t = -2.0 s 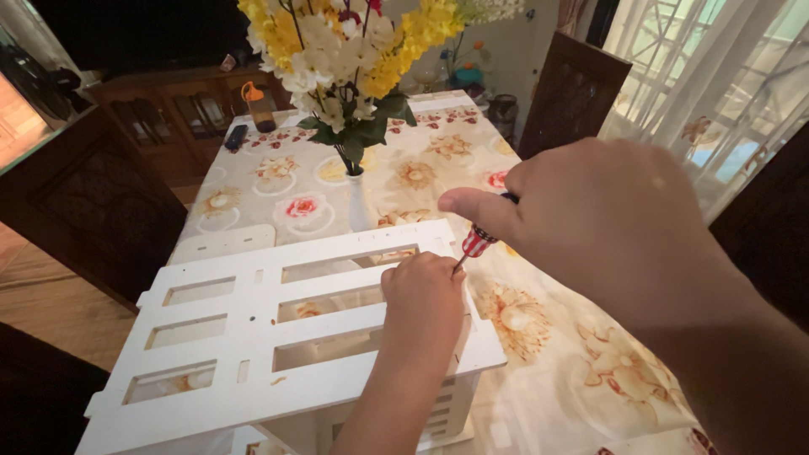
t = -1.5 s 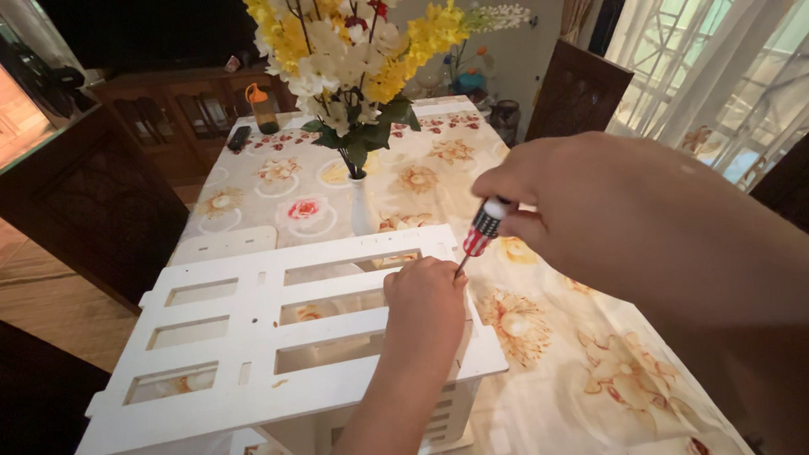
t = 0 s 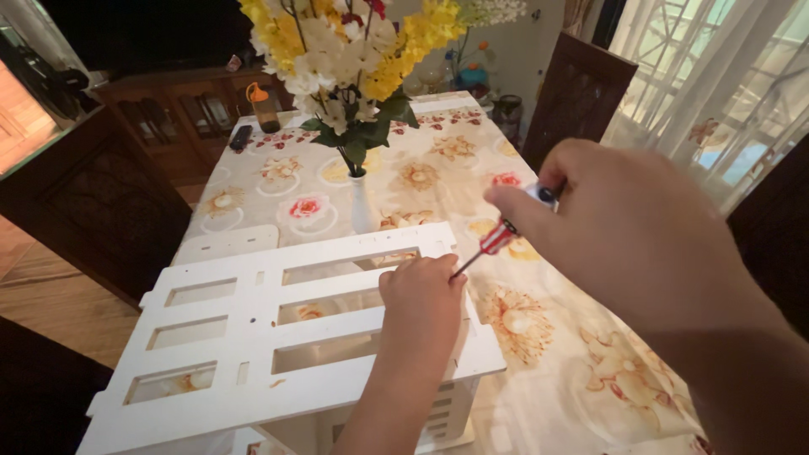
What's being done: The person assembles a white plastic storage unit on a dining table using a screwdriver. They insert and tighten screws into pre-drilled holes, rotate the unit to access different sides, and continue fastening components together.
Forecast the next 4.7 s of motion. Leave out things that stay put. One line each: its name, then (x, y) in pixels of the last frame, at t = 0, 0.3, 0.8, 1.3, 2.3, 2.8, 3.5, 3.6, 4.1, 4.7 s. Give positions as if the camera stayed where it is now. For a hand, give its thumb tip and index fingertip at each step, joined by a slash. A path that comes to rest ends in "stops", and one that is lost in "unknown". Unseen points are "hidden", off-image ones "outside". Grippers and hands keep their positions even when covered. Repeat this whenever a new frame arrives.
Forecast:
screwdriver with American flag handle: (504, 233) (494, 247) outside outside outside (289, 323) (496, 211) (491, 212) (473, 206) (484, 177)
left hand: (464, 280)/(457, 273) (426, 269)/(431, 256) outside outside outside (123, 301)/(129, 284) (401, 222)/(396, 216) (399, 228)/(396, 221) (401, 230)/(394, 223) (391, 230)/(392, 214)
right hand: (502, 202)/(559, 211) (496, 239)/(534, 220) outside outside outside (247, 345)/(242, 287) (506, 201)/(519, 202) (497, 205)/(513, 205) (475, 199)/(490, 199) (477, 174)/(530, 140)

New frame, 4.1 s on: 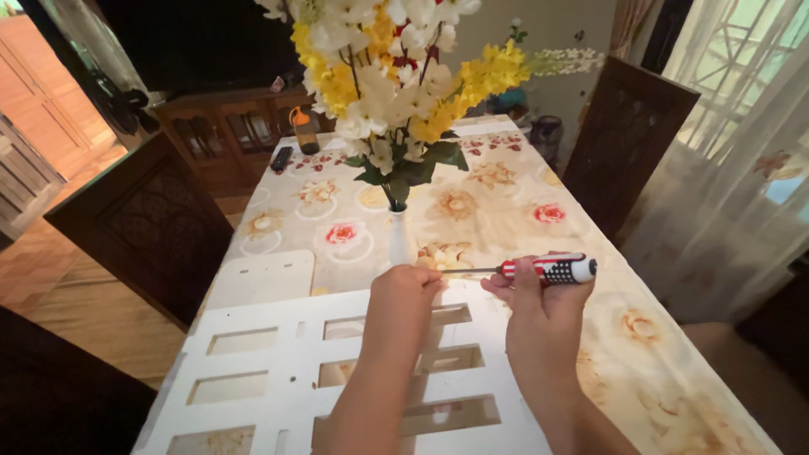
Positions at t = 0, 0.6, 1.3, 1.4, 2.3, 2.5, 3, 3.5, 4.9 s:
screwdriver with American flag handle: (523, 269) (538, 246) (525, 226) (518, 233) (507, 242) (506, 235) (475, 207) (468, 211) (419, 212)
small metal screw: (441, 272) hidden hidden hidden (440, 280) (442, 283) (438, 285) (435, 287) (429, 276)
right hand: (526, 263)/(542, 262) (531, 245)/(591, 209) (529, 208)/(553, 198) (516, 219)/(554, 195) (494, 239)/(543, 203) (498, 235)/(555, 194) (475, 201)/(498, 153) (468, 206)/(489, 160) (429, 187)/(410, 154)

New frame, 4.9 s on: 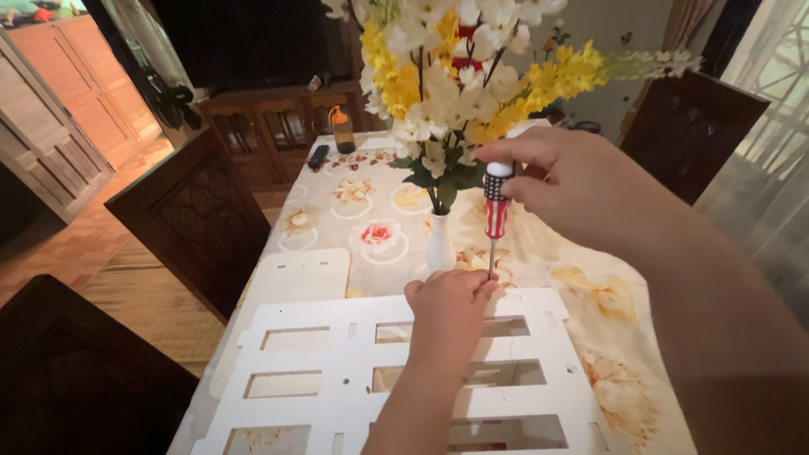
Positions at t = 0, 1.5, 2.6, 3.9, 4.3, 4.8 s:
screwdriver with American flag handle: (496, 217) (515, 232) (506, 226) (497, 222) (509, 221) (499, 219)
right hand: (510, 193)/(489, 158) (492, 188)/(551, 192) (477, 174)/(571, 200) (511, 198)/(474, 168) (481, 171)/(538, 176) (515, 201)/(492, 168)

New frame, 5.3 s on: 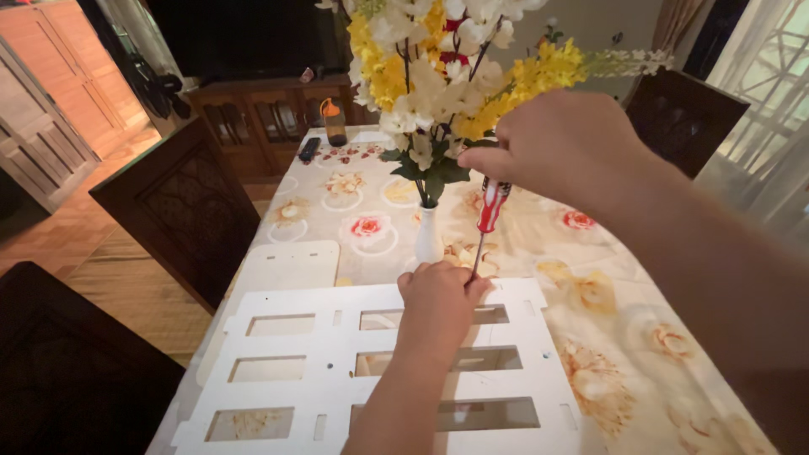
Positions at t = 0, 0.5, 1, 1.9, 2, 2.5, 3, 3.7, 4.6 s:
screwdriver with American flag handle: (488, 215) (476, 219) (476, 219) (478, 225) (481, 225) (481, 223) (482, 218) (475, 225) (470, 230)
right hand: (467, 166)/(529, 172) (490, 197)/(463, 158) (459, 174)/(502, 168) (494, 199)/(497, 185) (463, 189)/(491, 180) (465, 178)/(512, 181) (482, 188)/(510, 185) (483, 198)/(460, 175) (487, 226)/(466, 196)

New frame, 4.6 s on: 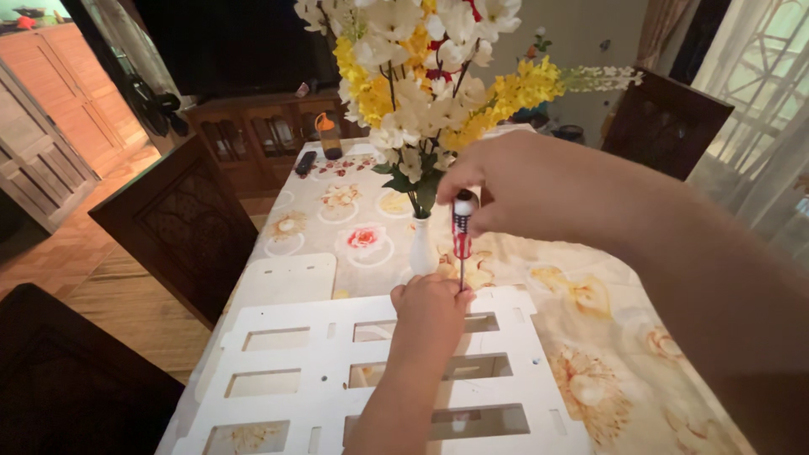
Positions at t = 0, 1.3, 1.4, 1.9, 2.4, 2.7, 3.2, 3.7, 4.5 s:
screwdriver with American flag handle: (461, 238) (479, 231) (476, 231) (481, 236) (473, 236) (482, 237) (475, 236) (472, 245) (469, 238)
right hand: (477, 234)/(456, 204) (476, 219)/(464, 189) (480, 221)/(465, 192) (451, 216)/(471, 177) (465, 218)/(480, 203) (464, 195)/(522, 203) (487, 216)/(458, 191) (444, 193)/(509, 219) (466, 212)/(491, 203)

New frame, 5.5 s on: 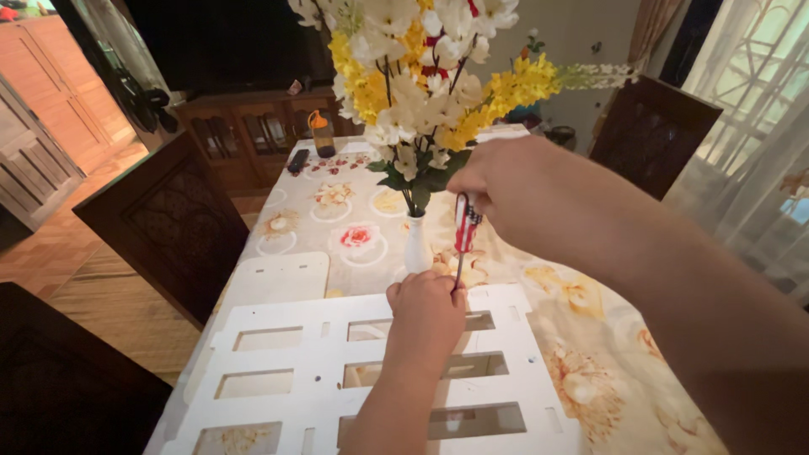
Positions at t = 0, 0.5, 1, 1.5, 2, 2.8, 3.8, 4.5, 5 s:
right hand: (476, 201)/(452, 188) (447, 182)/(513, 211) (485, 217)/(455, 193) (439, 199)/(512, 216) (481, 215)/(452, 185) (446, 218)/(446, 161) (461, 209)/(456, 141) (463, 187)/(517, 195) (462, 221)/(437, 147)

